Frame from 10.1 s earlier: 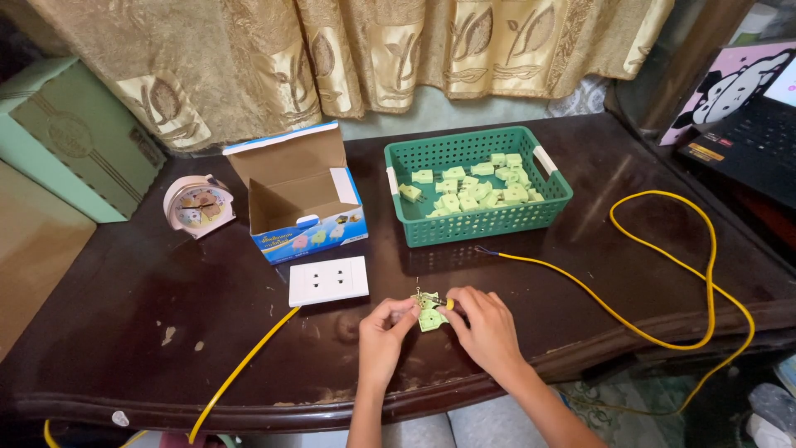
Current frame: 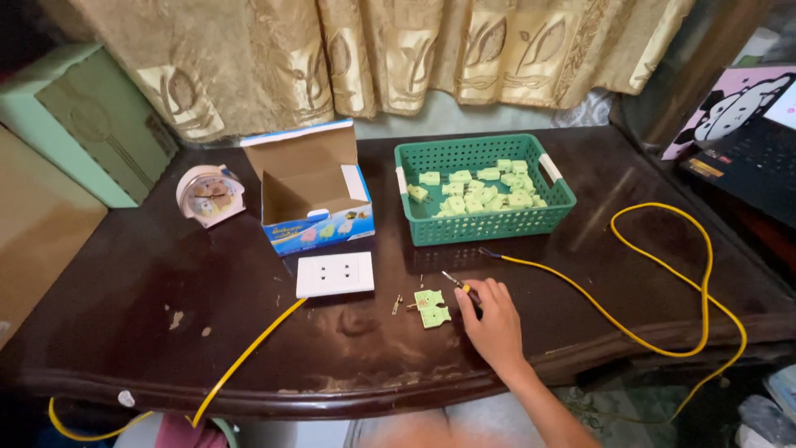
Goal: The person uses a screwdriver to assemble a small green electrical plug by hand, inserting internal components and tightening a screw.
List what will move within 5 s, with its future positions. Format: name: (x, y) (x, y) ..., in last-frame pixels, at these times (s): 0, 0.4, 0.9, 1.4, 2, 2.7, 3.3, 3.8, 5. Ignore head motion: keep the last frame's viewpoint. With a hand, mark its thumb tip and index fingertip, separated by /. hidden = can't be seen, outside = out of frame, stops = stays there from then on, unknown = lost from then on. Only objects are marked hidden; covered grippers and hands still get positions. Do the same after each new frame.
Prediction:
red and yellow screwdriver: (466, 289) (466, 284) (463, 286) (462, 288) (450, 302) (448, 298) stops
metal plug prong: (397, 304) (401, 296) (406, 287) (410, 277) (418, 284) stops
right hand: (457, 293)/(463, 289) (460, 290)/(463, 285) (457, 291)/(459, 287) (458, 294)/(456, 285) (442, 312)/(447, 299) (438, 307)/(445, 295) (444, 305)/(453, 301) (447, 300)/(451, 293) (446, 305)/(451, 294)

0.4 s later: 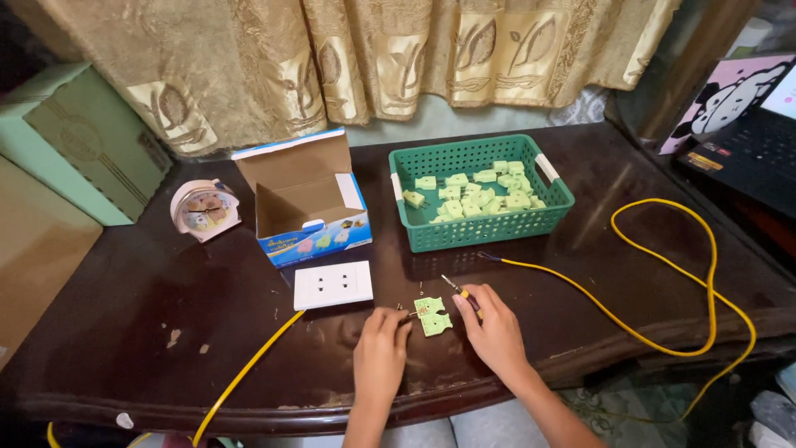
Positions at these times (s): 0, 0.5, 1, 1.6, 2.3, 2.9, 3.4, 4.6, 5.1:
red and yellow screwdriver: (464, 294) (461, 296) (460, 298) (448, 312) (446, 309) stops
metal plug prong: (399, 309) (403, 299) (407, 289) (415, 296) stops
left hand: (407, 327)/(405, 317) (403, 316)/(405, 320) (405, 298)/(406, 299) (412, 304)/(412, 295) (416, 307)/(416, 298) (418, 310)/(417, 305) stops
right hand: (458, 301)/(461, 295) (455, 302)/(457, 297) (456, 305)/(454, 295) (441, 323)/(446, 310) (437, 319)/(443, 306) (443, 316)/(452, 312) (445, 312)/(449, 304) stops

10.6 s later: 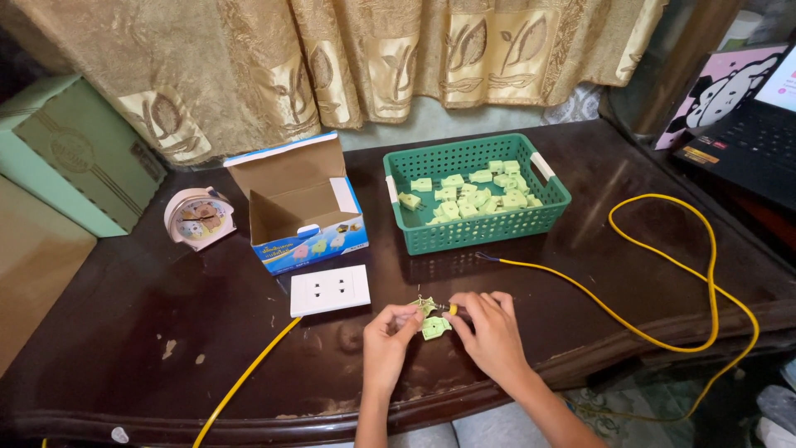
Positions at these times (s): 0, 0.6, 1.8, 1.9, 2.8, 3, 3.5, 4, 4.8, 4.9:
red and yellow screwdriver: (453, 309) (460, 302) (534, 250) stops
metal plug prong: (419, 304) (419, 302) (418, 305) (417, 307) (400, 312) (399, 315) (399, 317) (403, 322) (409, 314) (410, 315)
yellow cable with stripped end: (711, 283) (711, 283) (691, 269) (694, 273) (693, 271) (692, 272) (693, 268) (688, 268) stops
left hand: (420, 315)/(421, 312) (418, 314)/(419, 311) (412, 313)/(409, 298) (410, 314)/(407, 295) (398, 321)/(385, 314) (389, 322)/(385, 326) (391, 323)/(390, 328) (398, 320)/(397, 298) (395, 318)/(406, 309) (396, 320)/(407, 309)
right hand: (446, 315)/(453, 306) (454, 307)/(458, 299) (480, 290)/(477, 291) (460, 301)/(459, 303) (461, 301)/(462, 305) (460, 301)/(460, 306) (448, 307)/(451, 310) (445, 312)/(447, 313) (448, 298)/(450, 300) (449, 299)/(450, 300)

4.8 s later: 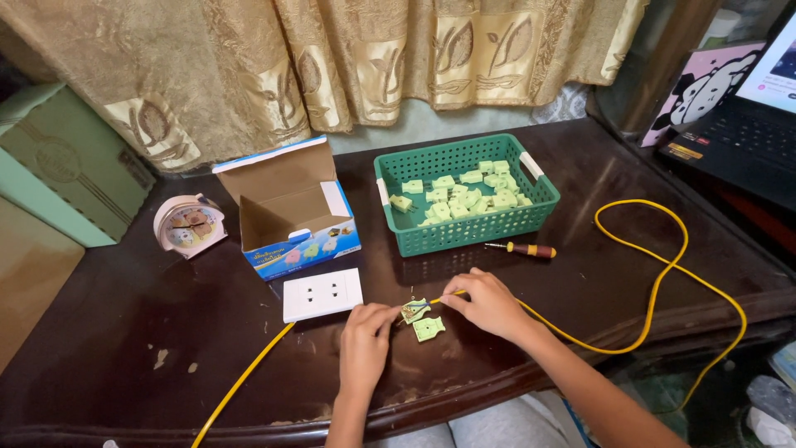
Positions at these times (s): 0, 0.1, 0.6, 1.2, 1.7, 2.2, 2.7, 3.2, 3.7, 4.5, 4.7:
green plug base half: (414, 311) (416, 311) (414, 311) (412, 310) (412, 310) (412, 308) (412, 308) (411, 312) (417, 313) (435, 294) (429, 296)
green plug cover half: (428, 329) (428, 329) (428, 329) (428, 329) (428, 329) (423, 334) (416, 323) (414, 308) (419, 308) (436, 288) (431, 291)
metal plug prong: (404, 315) (405, 316) (404, 315) (403, 314) (401, 315) (396, 314) hidden hidden hidden (419, 282) (415, 287)
left hand: (390, 319)/(401, 310) (391, 321)/(402, 310) (381, 322)/(398, 311) (380, 325)/(403, 313) (381, 326)/(401, 312) (419, 343)/(415, 336) (423, 339)/(415, 315) (413, 321)/(412, 300) (414, 317)/(414, 307) (408, 314)/(406, 309) (406, 312)/(406, 318)
right hand: (443, 298)/(445, 300) (443, 299)/(445, 300) (442, 300)/(445, 302) (441, 304)/(444, 308) (440, 305)/(444, 307) (438, 305)/(442, 307) (439, 306)/(442, 309) (437, 307)/(442, 309) (418, 317)/(416, 304) (435, 299)/(439, 290) (429, 300)/(430, 298)

